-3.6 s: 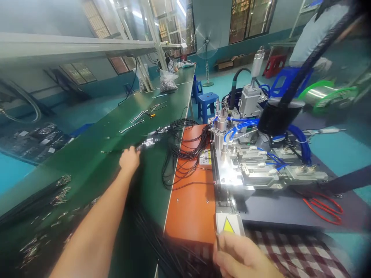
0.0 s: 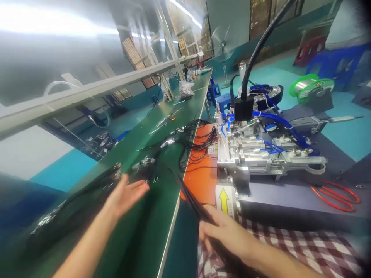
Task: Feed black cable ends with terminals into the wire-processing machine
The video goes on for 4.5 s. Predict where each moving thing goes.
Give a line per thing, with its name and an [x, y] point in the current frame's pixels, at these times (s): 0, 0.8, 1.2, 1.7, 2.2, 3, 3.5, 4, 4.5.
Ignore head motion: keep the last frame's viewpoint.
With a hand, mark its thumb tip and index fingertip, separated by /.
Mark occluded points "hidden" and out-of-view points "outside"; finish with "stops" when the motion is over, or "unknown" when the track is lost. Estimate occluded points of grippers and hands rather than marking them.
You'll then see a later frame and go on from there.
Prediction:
bundle of black cables: [192, 202] [183, 183] stops
black cable with stripped end: hidden [206, 190] [214, 187] [215, 185] [215, 188] [214, 188] [212, 190] hidden hidden
black cable with stripped end: hidden hidden hidden hidden hidden hidden hidden [225, 219] [215, 181]
left hand: [163, 187]/[170, 176] [201, 196]/[206, 197] [211, 187]/[211, 187] [221, 181]/[218, 185] [224, 182]/[220, 188] [222, 181]/[222, 187] [217, 178]/[216, 185] [225, 215]/[232, 222] [212, 182]/[211, 183]
right hand: [198, 226]/[196, 225] [233, 202]/[228, 194] [210, 184]/[216, 197] [220, 183]/[221, 184] [222, 176]/[221, 176] [221, 174]/[224, 179] [225, 181]/[227, 186] [236, 225]/[236, 232] [212, 176]/[215, 181]

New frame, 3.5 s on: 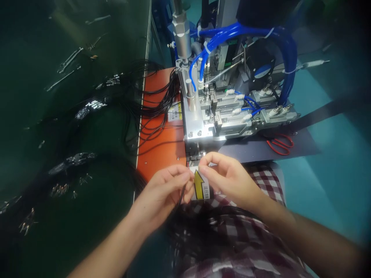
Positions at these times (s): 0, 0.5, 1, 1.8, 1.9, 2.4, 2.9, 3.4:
bundle of black cables: [137, 181] [137, 181] [137, 181] [137, 181] [137, 181] [137, 181] [142, 209] [114, 189]
black cable with stripped end: hidden [203, 218] [186, 178] [183, 181] [183, 181] hidden hidden hidden
left hand: [189, 171]/[188, 182] [204, 218]/[214, 222] [181, 178]/[179, 175] [184, 169]/[182, 182] [188, 171]/[186, 183] [107, 194]/[111, 188] [83, 151]/[76, 144] [130, 116]/[128, 114]
right hand: [200, 170]/[203, 176] [216, 218]/[217, 227] [180, 173]/[186, 176] [185, 161]/[180, 161] [185, 164]/[183, 165] [214, 243]/[203, 220] outside/[141, 259] [105, 258]/[101, 242]

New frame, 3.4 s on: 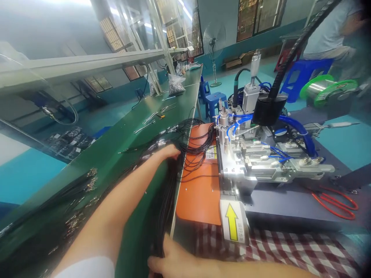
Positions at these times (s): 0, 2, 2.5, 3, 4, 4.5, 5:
bundle of black cables: [165, 202] [162, 193] stops
black cable with stripped end: hidden hidden hidden [159, 203] [218, 205] [230, 196] [239, 195]
left hand: [181, 152]/[179, 150] [148, 190]/[141, 193] [154, 182]/[153, 190] unknown
right hand: [149, 263]/[148, 247] [235, 215]/[229, 226] [163, 277]/[145, 265] [160, 205]/[161, 208] [245, 210]/[251, 226] [235, 198]/[235, 197] [246, 195]/[243, 190]

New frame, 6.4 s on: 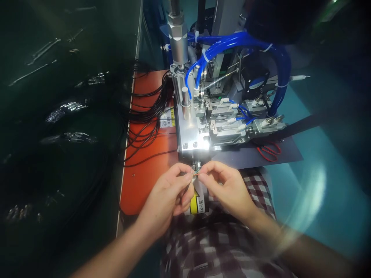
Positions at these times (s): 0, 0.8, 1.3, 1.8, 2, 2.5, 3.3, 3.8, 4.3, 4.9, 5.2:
black cable with stripped end: [193, 176] [193, 181] [195, 181] [195, 180] [196, 180] [200, 187] [197, 180] [195, 178] [194, 177] [194, 179] [195, 181]
left hand: [192, 172]/[192, 179] [194, 175]/[193, 183] [196, 178]/[192, 187] [195, 178]/[194, 184] [196, 179]/[195, 186] [201, 185]/[199, 191] [197, 180]/[195, 187] [193, 177]/[192, 183] [192, 175]/[192, 181] [194, 177]/[193, 181] [197, 180]/[193, 183]
right hand: [199, 176]/[201, 179] [201, 184]/[202, 189] [201, 179]/[203, 183] [202, 180]/[203, 185] [202, 180]/[204, 182] [205, 185]/[207, 191] [201, 176]/[202, 179] [198, 177]/[200, 181] [200, 172]/[200, 176] [196, 178]/[199, 181] [196, 180]/[200, 183]

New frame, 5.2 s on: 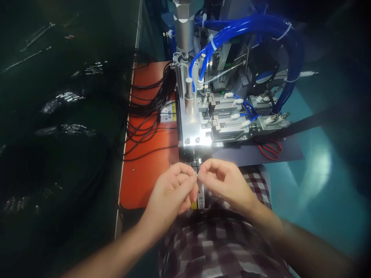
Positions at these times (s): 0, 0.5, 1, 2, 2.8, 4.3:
black cable with stripped end: [195, 177] [199, 178] [205, 168] [200, 163] stops
left hand: [198, 176]/[194, 179] [201, 179]/[199, 183] [208, 167]/[203, 177] [191, 168]/[198, 166] [189, 168]/[198, 163] [188, 168]/[198, 162]
right hand: [197, 176]/[201, 180] [207, 180]/[209, 187] [213, 162]/[213, 173] [205, 161]/[210, 170] [204, 158]/[208, 167] [206, 160]/[205, 166]

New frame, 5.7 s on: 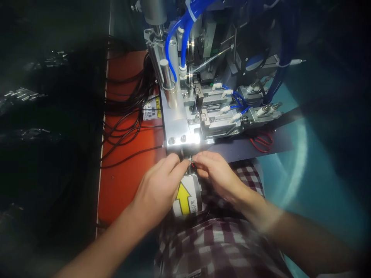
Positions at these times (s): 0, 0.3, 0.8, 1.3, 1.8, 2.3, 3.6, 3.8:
right hand: [191, 157]/[202, 165] [198, 159]/[200, 167] [198, 164]/[199, 169] [196, 157]/[195, 158] [195, 156]/[198, 166] stops

